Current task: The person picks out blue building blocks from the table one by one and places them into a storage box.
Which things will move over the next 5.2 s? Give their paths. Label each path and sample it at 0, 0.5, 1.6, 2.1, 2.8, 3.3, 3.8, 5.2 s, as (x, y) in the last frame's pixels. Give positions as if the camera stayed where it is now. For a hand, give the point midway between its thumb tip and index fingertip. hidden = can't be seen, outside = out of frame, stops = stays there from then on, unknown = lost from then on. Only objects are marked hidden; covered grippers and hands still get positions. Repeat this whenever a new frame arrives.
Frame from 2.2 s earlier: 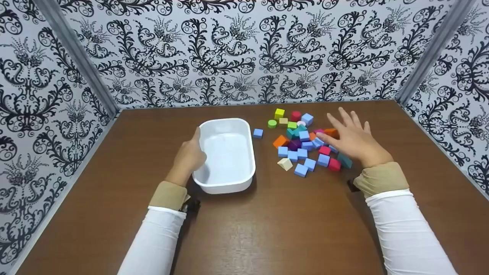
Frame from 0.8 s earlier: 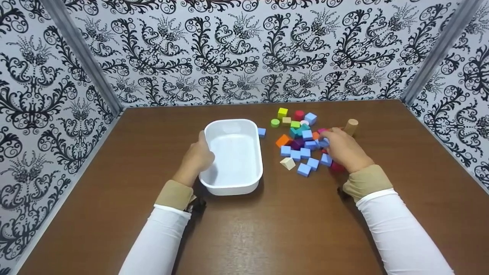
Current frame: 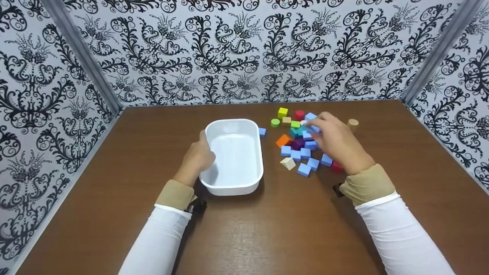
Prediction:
light blue block: (315, 128) (275, 136) (239, 169) (245, 174) (245, 176) (245, 175) (249, 178) (249, 178)
right hand: (309, 132) (271, 140) (235, 176) (243, 180) (243, 182) (241, 179) (265, 131) unknown

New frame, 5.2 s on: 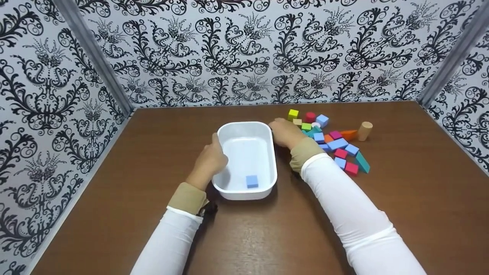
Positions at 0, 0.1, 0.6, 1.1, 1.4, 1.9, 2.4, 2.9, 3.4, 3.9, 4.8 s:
light blue block: hidden hidden (280, 127) (279, 137) (275, 145) (268, 152) (261, 158) (260, 166) (260, 168) stops

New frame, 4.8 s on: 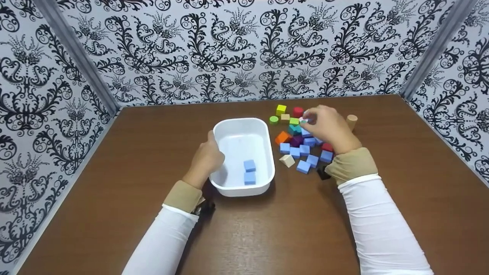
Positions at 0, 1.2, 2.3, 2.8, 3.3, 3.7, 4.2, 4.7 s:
light blue block: (309, 141) hidden (289, 132) (266, 140) (245, 158) (245, 165) (250, 171) hidden
right hand: (304, 124) (310, 145) (290, 134) (264, 145) (244, 163) (244, 169) (250, 172) (255, 174)

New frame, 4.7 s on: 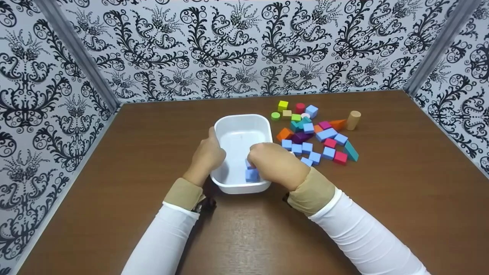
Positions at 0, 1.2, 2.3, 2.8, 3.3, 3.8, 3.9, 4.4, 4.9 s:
right hand: (257, 172) (250, 176) (266, 144) (283, 141) (284, 145) stops

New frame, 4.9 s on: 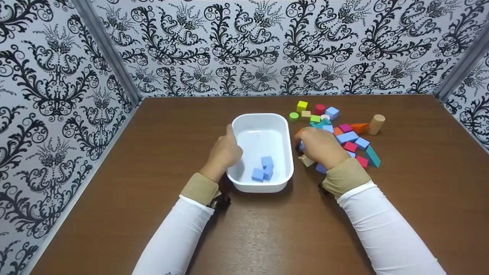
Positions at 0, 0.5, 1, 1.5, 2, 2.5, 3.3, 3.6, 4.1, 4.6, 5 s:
light blue block: (302, 145) (303, 142) (299, 135) (284, 134) (263, 149) (261, 158) (262, 161) (262, 161) (259, 161) stops
right hand: (301, 147) (302, 143) (297, 139) (281, 138) (260, 151) (256, 161) (258, 164) (258, 164) (257, 164) (258, 161) (269, 143)

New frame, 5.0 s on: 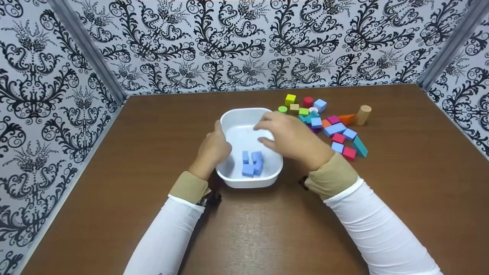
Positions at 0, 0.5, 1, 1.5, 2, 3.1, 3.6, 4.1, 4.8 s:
light blue block: (304, 143) (304, 143) (304, 143) (302, 143) (300, 142) (300, 142) (302, 139) (298, 131) (280, 130)
right hand: (258, 138) (287, 130) (305, 146) (305, 146) (302, 145) (303, 146) (302, 142) (297, 133) (277, 134)

